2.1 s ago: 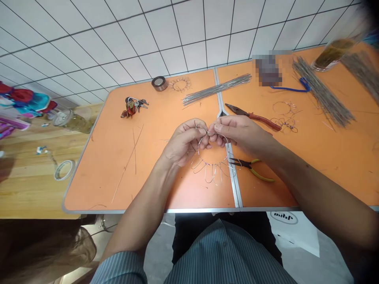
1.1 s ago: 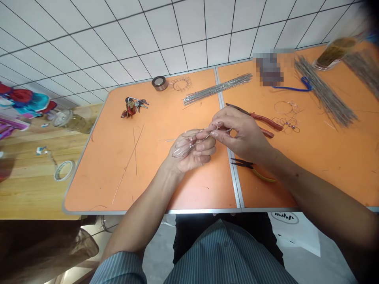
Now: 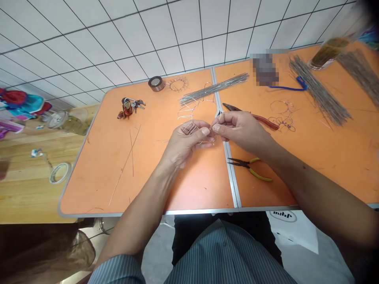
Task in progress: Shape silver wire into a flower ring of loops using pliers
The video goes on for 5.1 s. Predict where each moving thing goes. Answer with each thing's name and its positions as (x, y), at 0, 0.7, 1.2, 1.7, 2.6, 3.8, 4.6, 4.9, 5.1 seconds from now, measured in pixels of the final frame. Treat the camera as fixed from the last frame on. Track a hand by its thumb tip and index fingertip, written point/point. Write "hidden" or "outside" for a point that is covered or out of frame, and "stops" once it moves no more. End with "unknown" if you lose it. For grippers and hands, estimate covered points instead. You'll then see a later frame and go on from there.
silver wire flower ring of loops: (200, 115) (196, 113) (192, 113) (188, 110) (201, 132) (207, 143) (209, 141) stops
left hand: (211, 125)/(207, 127) (210, 125)/(205, 128) (206, 120)/(200, 125) (203, 122)/(198, 126) (192, 119)/(183, 103) (207, 129)/(206, 131) stops
right hand: (211, 128)/(214, 131) (211, 123)/(217, 126) (206, 132)/(211, 136) (207, 130)/(211, 133) (221, 124)/(218, 129) (211, 128)/(210, 123) (210, 124)/(212, 124) stops

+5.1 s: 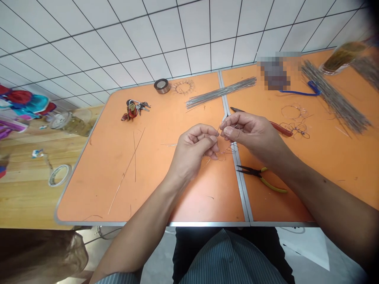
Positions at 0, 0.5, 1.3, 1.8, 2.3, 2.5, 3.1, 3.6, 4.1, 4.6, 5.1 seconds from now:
silver wire flower ring of loops: (220, 147) (217, 153) (221, 156) (225, 162) (223, 156) (222, 158) (227, 146) (224, 143) (227, 141) (232, 140) (227, 141)
left hand: (220, 138)/(217, 136) (221, 139)/(219, 134) (225, 135)/(216, 136) (226, 139)/(220, 136) (228, 136)/(224, 139) (225, 139)/(223, 139) (223, 139)/(221, 139) (215, 143)/(218, 147) (216, 142)/(222, 146) (217, 143)/(227, 143) (215, 137)/(218, 141)
right hand: (221, 129)/(223, 131) (223, 129)/(225, 128) (219, 138)/(223, 134) (218, 138)/(222, 135) (222, 135)/(225, 132) (222, 132)/(226, 128) (226, 125)/(229, 121) (219, 133)/(223, 130) (223, 131)/(229, 131) (227, 131)/(242, 128) (226, 122)/(233, 120)

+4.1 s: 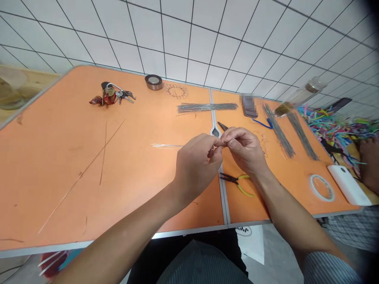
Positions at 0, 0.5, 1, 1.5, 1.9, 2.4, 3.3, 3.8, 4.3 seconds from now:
silver wire flower ring of loops: (225, 150) (231, 149) (224, 150) (210, 168) (211, 153) (216, 137) (219, 142) (216, 142) (213, 153)
left hand: (214, 149)/(221, 153) (216, 150)/(226, 152) (214, 145)/(216, 149) (223, 150)/(212, 154) (206, 131)/(201, 132) (215, 135)/(214, 144) (216, 140)/(215, 140) (211, 129)/(204, 127) (215, 139)/(210, 140)
right hand: (226, 141)/(226, 142) (230, 142)/(237, 141) (227, 134)/(229, 133) (217, 146)/(217, 143) (226, 135)/(228, 131) (231, 134)/(230, 133) (226, 135)/(225, 138) (228, 140)/(228, 141) (239, 128)/(223, 137)

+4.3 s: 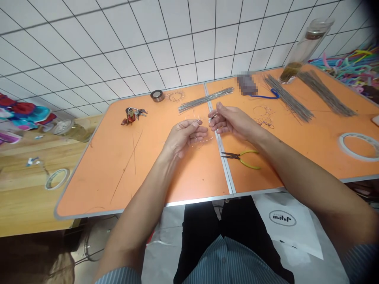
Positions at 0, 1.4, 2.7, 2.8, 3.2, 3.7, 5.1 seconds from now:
silver wire flower ring of loops: (204, 134) (206, 144) (207, 145) (207, 145) (204, 142) (206, 141) (202, 140)
right hand: (212, 105)/(211, 119) (205, 131)/(207, 130) (204, 133)/(207, 133) (204, 132)/(207, 133) (206, 124)/(208, 127) stops

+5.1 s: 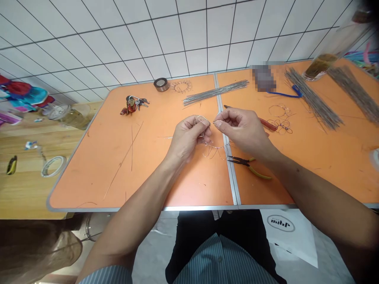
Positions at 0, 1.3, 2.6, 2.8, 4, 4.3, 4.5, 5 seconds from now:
silver wire flower ring of loops: (208, 142) (138, 110) (198, 145) (206, 153) stops
red-handled pliers: (261, 121) (261, 121) (261, 121) (261, 121) (250, 119) (250, 119) (250, 117) (245, 119)
short silver wire piece: hidden (175, 137) (225, 120) (211, 126) (201, 133) (199, 133) (197, 133) (196, 121)
left hand: (213, 121)/(206, 129) (140, 87)/(135, 97) (199, 127)/(194, 130) (200, 129)/(195, 128) (204, 126)/(206, 126) (203, 125)/(205, 125) (202, 125)/(203, 125) (199, 120)/(200, 119)
right hand: (217, 123)/(216, 127) (188, 134)/(186, 135) (226, 123)/(228, 121) (225, 125)/(226, 124) (251, 125)/(255, 118) (250, 122)/(255, 118) (251, 121)/(256, 117) (239, 125)/(238, 129)

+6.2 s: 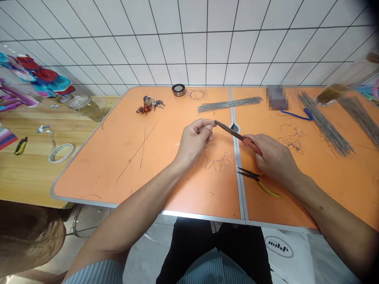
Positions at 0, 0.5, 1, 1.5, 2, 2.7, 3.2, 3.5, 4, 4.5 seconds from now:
red-handled pliers: (246, 140) (246, 141) (246, 140) (246, 140) (246, 141) (247, 144) (248, 144) (248, 141) (250, 142) (237, 150)
right hand: (250, 143)/(241, 141) (250, 143)/(242, 140) (251, 143)/(243, 139) (251, 143)/(244, 139) (250, 143)/(244, 141) (247, 145)/(249, 152) (248, 146)/(251, 151) (247, 142)/(251, 144) (249, 146)/(247, 146) (229, 158)/(233, 162)

